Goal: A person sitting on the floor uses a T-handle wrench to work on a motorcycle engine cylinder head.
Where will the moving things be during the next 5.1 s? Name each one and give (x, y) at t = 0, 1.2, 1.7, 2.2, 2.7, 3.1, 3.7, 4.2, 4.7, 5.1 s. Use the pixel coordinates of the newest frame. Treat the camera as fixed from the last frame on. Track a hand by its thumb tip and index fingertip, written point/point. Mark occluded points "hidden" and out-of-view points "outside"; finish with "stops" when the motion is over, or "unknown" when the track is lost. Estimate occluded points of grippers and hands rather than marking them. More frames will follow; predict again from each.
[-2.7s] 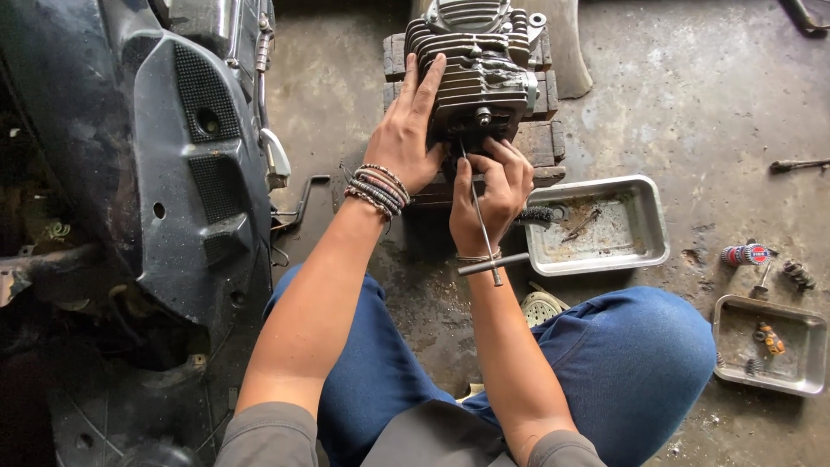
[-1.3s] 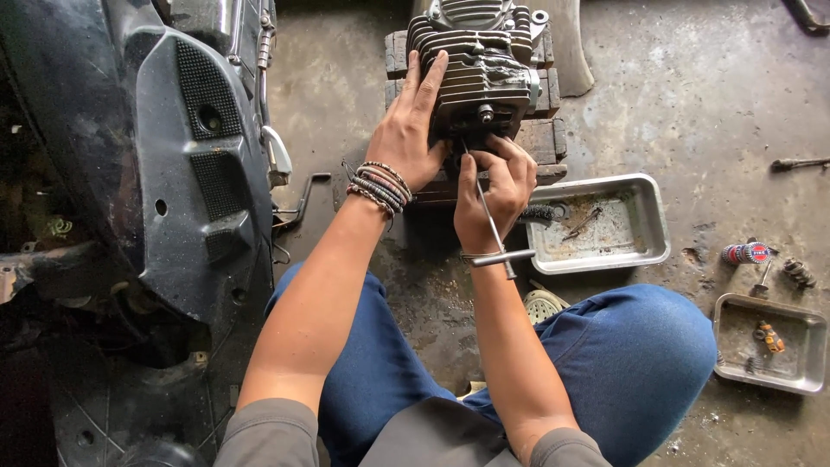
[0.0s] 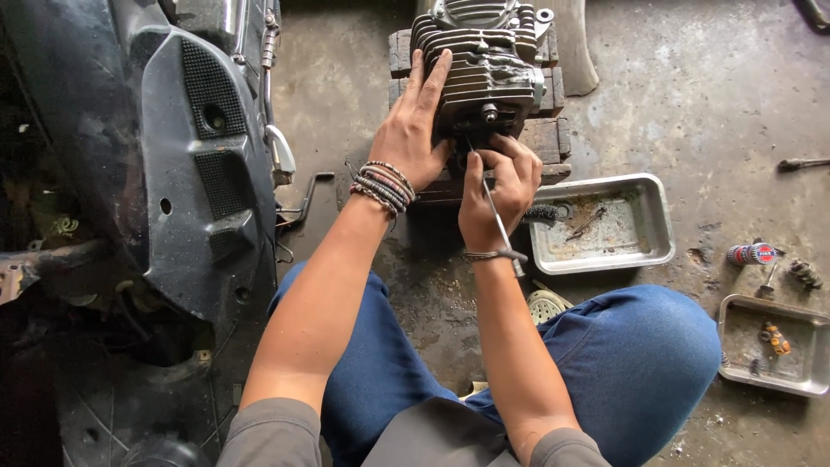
metal T-handle wrench: (495, 217) (497, 217) (491, 217) (489, 216) (491, 216) (493, 217) (493, 221) (516, 218) (528, 222) (487, 223)
left hand: (438, 142)/(445, 55) (437, 140)/(445, 55) (436, 140)/(445, 55) (438, 140)/(446, 54) (440, 138)/(447, 53) (438, 140)/(446, 54) (437, 140)/(447, 54) (453, 125)/(446, 55) (442, 127)/(448, 57) (443, 123)/(453, 51)
right hand: (471, 155)/(476, 160) (468, 152)/(477, 156) (467, 156)/(474, 155) (466, 155)/(473, 157) (465, 158)/(471, 160) (468, 153)/(476, 156) (463, 162)/(470, 162) (507, 161)/(499, 147) (518, 164)/(512, 138) (468, 165)/(471, 158)

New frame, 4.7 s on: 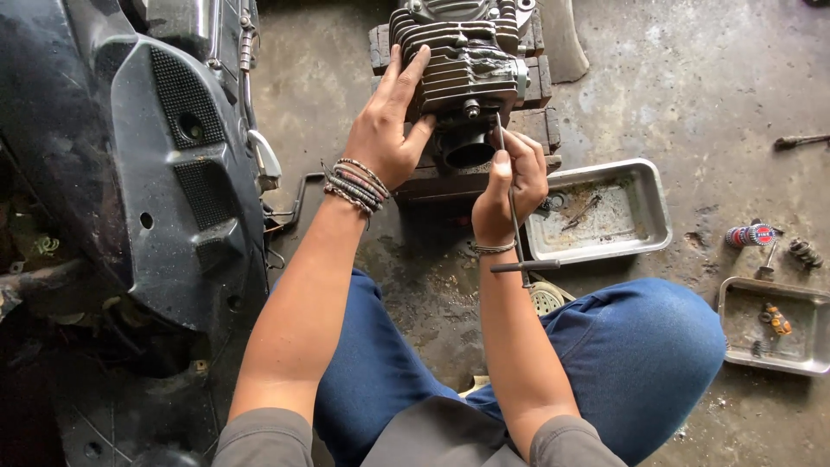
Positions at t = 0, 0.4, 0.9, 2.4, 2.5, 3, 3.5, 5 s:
metal T-handle wrench: (514, 217) (472, 219) (472, 214) (474, 213) (473, 213) (470, 214) (467, 212) (464, 219)
left hand: (424, 122)/(425, 50) (425, 118)/(429, 43) (422, 117)/(424, 44) (415, 133)/(424, 43) (412, 133)/(423, 45) (414, 132)/(423, 43) (412, 136)/(423, 46) (412, 142)/(421, 53)
right hand: (500, 157)/(494, 130) (451, 160)/(453, 153) (445, 157)/(448, 148) (443, 158)/(446, 155) (444, 156)/(445, 153) (441, 157)/(445, 151) (441, 159)/(444, 155) (442, 162)/(441, 160)

